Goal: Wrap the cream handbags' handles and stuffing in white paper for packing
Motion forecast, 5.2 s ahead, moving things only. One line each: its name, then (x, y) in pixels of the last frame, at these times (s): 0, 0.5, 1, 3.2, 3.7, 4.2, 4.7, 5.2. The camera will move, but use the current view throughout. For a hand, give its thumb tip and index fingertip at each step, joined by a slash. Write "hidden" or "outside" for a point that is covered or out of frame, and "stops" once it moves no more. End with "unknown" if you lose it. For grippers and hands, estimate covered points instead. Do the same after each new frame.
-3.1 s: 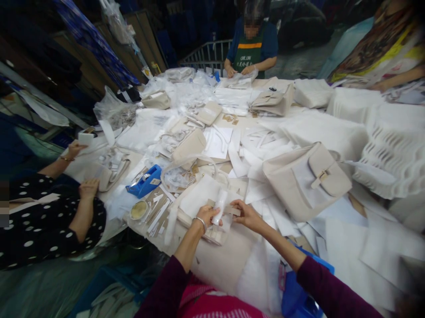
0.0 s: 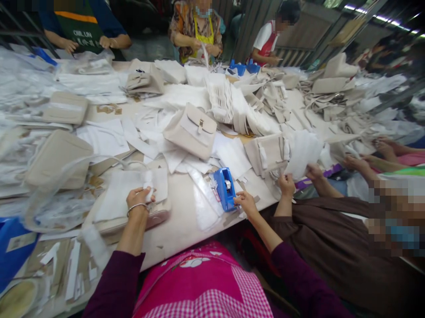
cream handbag: (133, 200) (129, 199) (126, 210) (149, 199) (155, 206) stops
plastic-wrapped shoulder strap: (56, 196) (56, 196) (56, 196) (56, 196) (50, 209) outside (102, 177) (80, 172)
white and brown paper strip: (149, 184) (148, 184) (146, 189) (158, 179) hidden hidden hidden hidden
left hand: (152, 188)/(144, 188) (150, 188)/(142, 189) (144, 190)/(138, 190) (96, 213)/(98, 213) (26, 205)/(26, 205) unknown
right hand: (234, 197)/(237, 195) (239, 218)/(242, 223) (146, 193)/(149, 195) (159, 186)/(160, 193) (118, 185)/(116, 185) outside (80, 177)/(85, 173) (135, 184)/(133, 200)

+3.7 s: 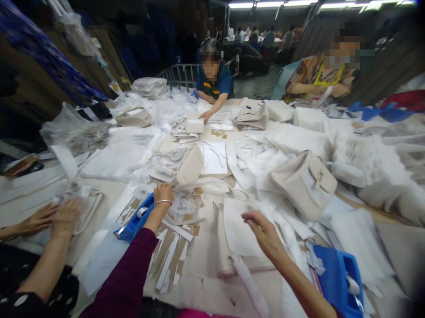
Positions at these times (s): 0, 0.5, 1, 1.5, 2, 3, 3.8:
plastic-wrapped shoulder strap: (181, 201) (204, 208) (271, 228) (248, 208) (251, 214) (261, 226) (250, 208)
right hand: (251, 223)/(244, 219) (205, 232)/(190, 218) (270, 227)/(261, 218) (282, 241)/(268, 254) (263, 232)/(255, 232) (268, 250)/(266, 256) (254, 227)/(254, 230)

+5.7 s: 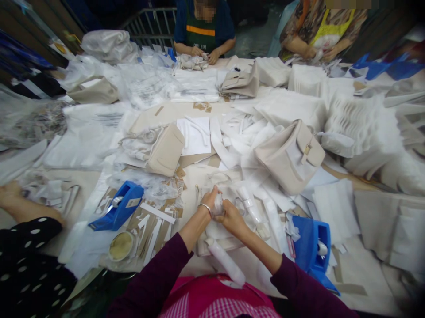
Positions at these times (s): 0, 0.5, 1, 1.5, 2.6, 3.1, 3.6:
plastic-wrapped shoulder strap: (218, 203) (216, 204) (215, 205) (212, 214) hidden hidden (201, 232)
white paper strip: (158, 213) (158, 213) (158, 213) (158, 213) (158, 213) (218, 216) (217, 216)
left hand: (217, 186)/(220, 192) (213, 186)/(220, 192) (213, 189)/(221, 196) (208, 224)/(206, 209) unknown
right hand: (219, 214)/(218, 210) (214, 219)/(212, 212) (214, 221)/(210, 219) (216, 223)/(220, 225) unknown

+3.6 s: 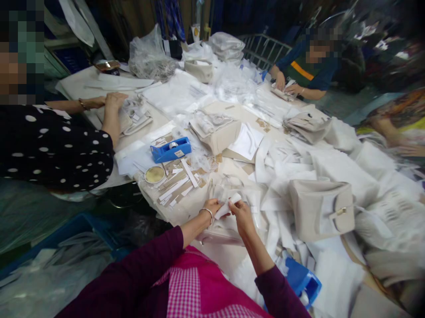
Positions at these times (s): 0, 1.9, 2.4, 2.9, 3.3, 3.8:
plastic-wrapped shoulder strap: (222, 201) hidden hidden (218, 209) (219, 201) (218, 199)
white paper strip: (227, 206) hidden hidden (213, 209) (216, 201) (219, 201)
brown paper strip: hidden (187, 175) (228, 198) (233, 209) (238, 211) (229, 208)
right hand: (231, 204)/(230, 205) (196, 182)/(194, 177) (238, 214)/(238, 216) (241, 218)/(243, 221) (249, 218)/(252, 223) (233, 216)/(233, 215)

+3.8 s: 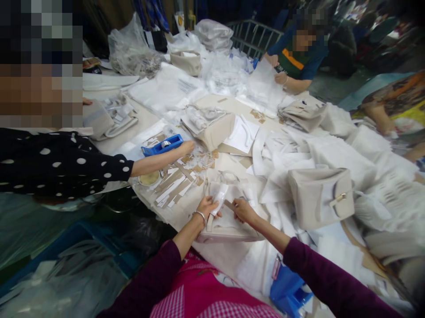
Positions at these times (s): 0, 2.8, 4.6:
brown paper strip: (228, 205) (210, 197) (216, 203)
left hand: (220, 202)/(213, 198) (222, 202)/(219, 210) (220, 206)/(218, 207)
right hand: (233, 212)/(233, 211) (215, 199)/(212, 198) (220, 205)/(214, 206)

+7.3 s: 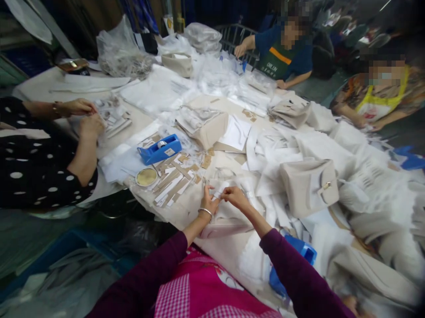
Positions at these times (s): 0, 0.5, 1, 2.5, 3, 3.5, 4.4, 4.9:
cream handbag: (227, 208) (227, 208) (227, 208) (231, 211) (230, 208) (227, 204) (244, 198) (235, 215)
left hand: (223, 197)/(214, 190) (222, 198)/(215, 194) (219, 193)/(215, 196) (216, 192)/(215, 189) (211, 194)/(207, 198) (212, 183)/(213, 180) unknown
right hand: (223, 197)/(224, 200) (221, 196)/(223, 198) (224, 199)/(225, 197) (225, 193)/(225, 185) (259, 203)/(254, 204) (258, 211)/(247, 211) (267, 196)/(256, 198) (255, 207)/(251, 199)

